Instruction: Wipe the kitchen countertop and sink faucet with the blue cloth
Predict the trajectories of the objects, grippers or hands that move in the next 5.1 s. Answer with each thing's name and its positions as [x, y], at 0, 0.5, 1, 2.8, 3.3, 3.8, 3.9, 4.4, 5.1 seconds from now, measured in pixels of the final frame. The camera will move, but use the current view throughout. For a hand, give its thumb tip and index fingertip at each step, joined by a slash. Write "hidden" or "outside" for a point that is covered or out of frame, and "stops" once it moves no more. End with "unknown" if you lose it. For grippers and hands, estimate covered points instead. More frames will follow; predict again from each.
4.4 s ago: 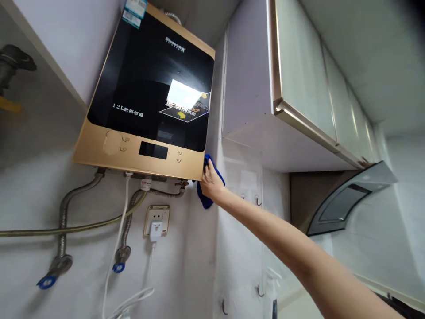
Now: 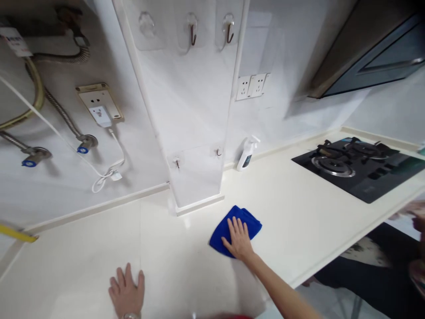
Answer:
blue cloth: [235, 230] [229, 213] [187, 256] [248, 266] [258, 261] [206, 261] [197, 259] [163, 235] [160, 207]
right hand: [224, 237]/[229, 221] [216, 217]/[223, 206] [180, 273]/[177, 249] [240, 275]/[241, 252] [241, 259]/[252, 244] [191, 270]/[199, 246] [182, 270]/[188, 246] [153, 246]/[156, 226] [152, 212]/[159, 197]

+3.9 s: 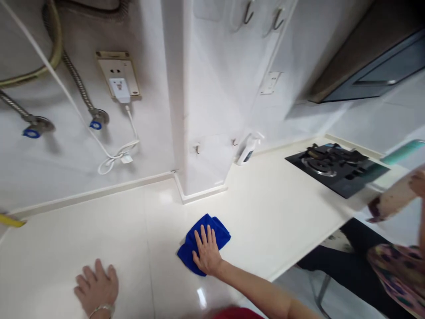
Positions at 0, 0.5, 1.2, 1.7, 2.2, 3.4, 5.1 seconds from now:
blue cloth: [204, 243] [169, 221] [163, 195] [141, 241] [179, 275] [140, 268] [151, 245]
left hand: [110, 268]/[98, 261] [107, 269]/[96, 265] [108, 272]/[96, 268] [106, 273]/[95, 268] [106, 274]/[94, 269] [109, 275]/[97, 269] [116, 260]/[111, 253]
right hand: [190, 253]/[195, 231] [159, 232]/[161, 212] [155, 200]/[162, 185] [132, 260]/[130, 236] [187, 302]/[165, 283] [137, 291]/[123, 273] [194, 251]/[185, 246]

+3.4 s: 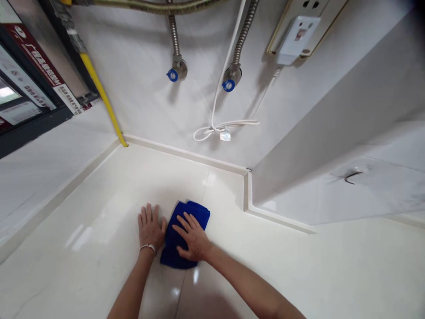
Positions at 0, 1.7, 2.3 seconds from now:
blue cloth: [185, 233] [200, 221] [191, 204]
left hand: [162, 219]/[156, 207] [171, 213]/[169, 203] [196, 211]/[202, 204]
right hand: [178, 251]/[173, 226] [237, 260]/[231, 249] [239, 248]/[235, 237]

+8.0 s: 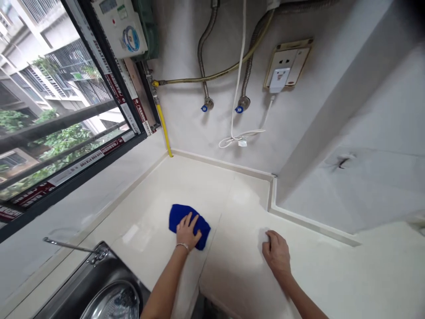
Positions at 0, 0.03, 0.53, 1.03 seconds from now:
blue cloth: [189, 226] [185, 228] [174, 278] [215, 256]
left hand: [198, 231]/[197, 216] [193, 233]/[192, 218] [181, 282]/[184, 260] [228, 266]/[225, 242]

